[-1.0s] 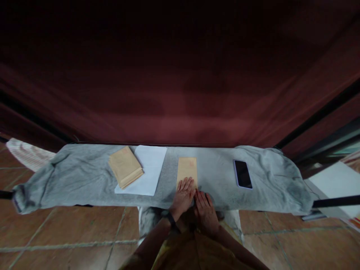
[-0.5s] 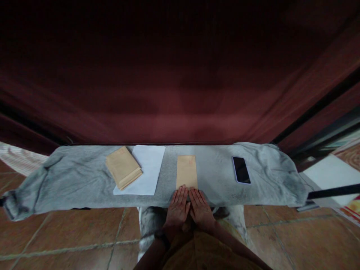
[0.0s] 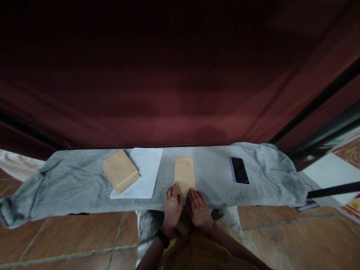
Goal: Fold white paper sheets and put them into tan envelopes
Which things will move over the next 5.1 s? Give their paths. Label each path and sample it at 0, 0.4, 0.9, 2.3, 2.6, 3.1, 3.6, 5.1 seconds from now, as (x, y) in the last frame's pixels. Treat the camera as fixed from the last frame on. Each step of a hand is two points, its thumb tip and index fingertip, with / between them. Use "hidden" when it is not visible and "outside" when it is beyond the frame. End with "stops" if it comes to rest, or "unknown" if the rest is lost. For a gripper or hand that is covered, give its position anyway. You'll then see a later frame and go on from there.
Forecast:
tan envelope: (185, 175) (186, 174) (203, 170) (201, 174) stops
left hand: (178, 195)/(176, 185) (182, 190)/(181, 182) (196, 185)/(195, 186) (207, 168)/(208, 160) (208, 170)/(207, 161) (201, 197)/(201, 183) (203, 202)/(207, 189) (205, 210)/(207, 191)
right hand: (189, 205)/(187, 193) (190, 202)/(189, 187) (202, 187)/(193, 190) (207, 203)/(200, 192) (205, 203)/(200, 192) (202, 182)/(197, 176) (200, 165)/(201, 158) (210, 202)/(205, 190)

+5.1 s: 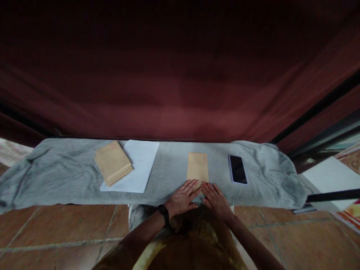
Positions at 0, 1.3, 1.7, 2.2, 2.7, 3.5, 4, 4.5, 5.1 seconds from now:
left hand: (198, 208)/(202, 189) (205, 186)/(202, 173) (210, 170)/(206, 159) (200, 166)/(197, 156) (198, 188)/(197, 175) (197, 210)/(200, 192) (196, 207)/(197, 189) (191, 200)/(190, 186) (198, 183)/(197, 182)
right hand: (205, 200)/(200, 187) (204, 204)/(199, 194) (207, 203)/(198, 192) (206, 204)/(198, 192) (207, 204)/(199, 192) (210, 204)/(206, 191) (197, 206)/(197, 191) (209, 200)/(205, 188) (216, 192)/(216, 181)

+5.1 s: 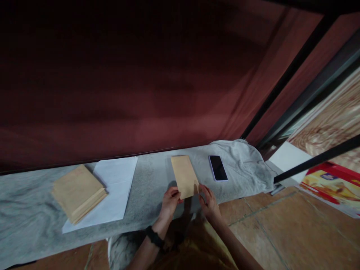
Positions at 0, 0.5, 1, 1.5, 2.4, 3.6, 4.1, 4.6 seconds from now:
tan envelope: (184, 175) (200, 171) stops
white paper sheet: (110, 190) (110, 190) (110, 190) (110, 191) (163, 183) (165, 180) stops
right hand: (201, 197)/(199, 185) (207, 196)/(205, 184) (193, 203)/(189, 191) (193, 203)/(189, 191) (179, 190)/(176, 187) (169, 193)/(168, 182) (175, 190)/(180, 178) (164, 174)/(165, 166)

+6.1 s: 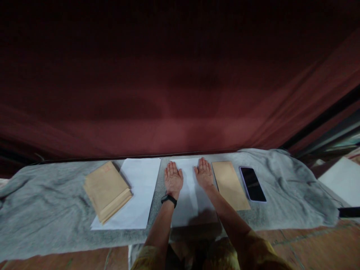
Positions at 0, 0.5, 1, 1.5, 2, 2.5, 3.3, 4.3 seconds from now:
white paper sheet: (191, 190) (191, 190) (191, 190) (191, 188) (188, 201) (183, 191) stops
left hand: (179, 170)/(173, 163) (185, 205)/(183, 192) (180, 228)/(180, 211) (173, 223)/(182, 211) (168, 240)/(170, 232) (165, 210)/(165, 204) (165, 210)/(163, 200) (178, 207)/(170, 194)
right hand: (196, 168)/(201, 159) (194, 204)/(192, 192) (204, 220)/(203, 204) (205, 222)/(204, 207) (219, 220)/(210, 215) (207, 196)/(205, 198) (209, 197)/(206, 190) (196, 203)/(198, 189)

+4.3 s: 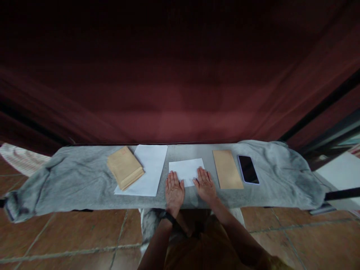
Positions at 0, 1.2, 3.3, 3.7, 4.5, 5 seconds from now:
white paper sheet: (187, 173) (188, 173) (182, 166) (185, 175) (188, 177) (188, 177)
left hand: (181, 182)/(175, 173) (184, 174)/(184, 164) (185, 175)/(187, 171) (183, 177)/(185, 177) (193, 192)/(189, 181) (186, 179)/(187, 167)
right hand: (196, 181)/(198, 170) (186, 170)/(185, 164) (199, 173)/(194, 171) (201, 179)/(203, 172) (206, 183)/(206, 174) (187, 173)/(185, 167)

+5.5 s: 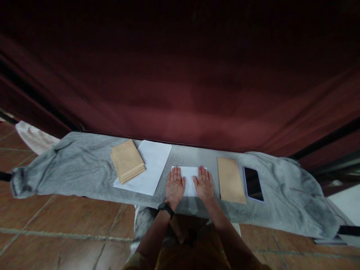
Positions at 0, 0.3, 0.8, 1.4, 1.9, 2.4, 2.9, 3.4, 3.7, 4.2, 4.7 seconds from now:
left hand: (182, 179)/(179, 169) (180, 179)/(175, 169) (187, 193)/(189, 181) (182, 188)/(177, 177) (193, 179)/(189, 169) (181, 179)/(175, 169) (180, 182)/(173, 171) (182, 183)/(180, 171) (182, 184)/(182, 171) (192, 185)/(193, 175) (189, 179)/(188, 169)
right hand: (195, 178)/(199, 169) (200, 180)/(206, 171) (190, 190)/(191, 178) (200, 192)/(204, 180) (200, 192)/(204, 180) (200, 191)/(204, 180) (188, 182)/(189, 173) (195, 182)/(196, 173) stops

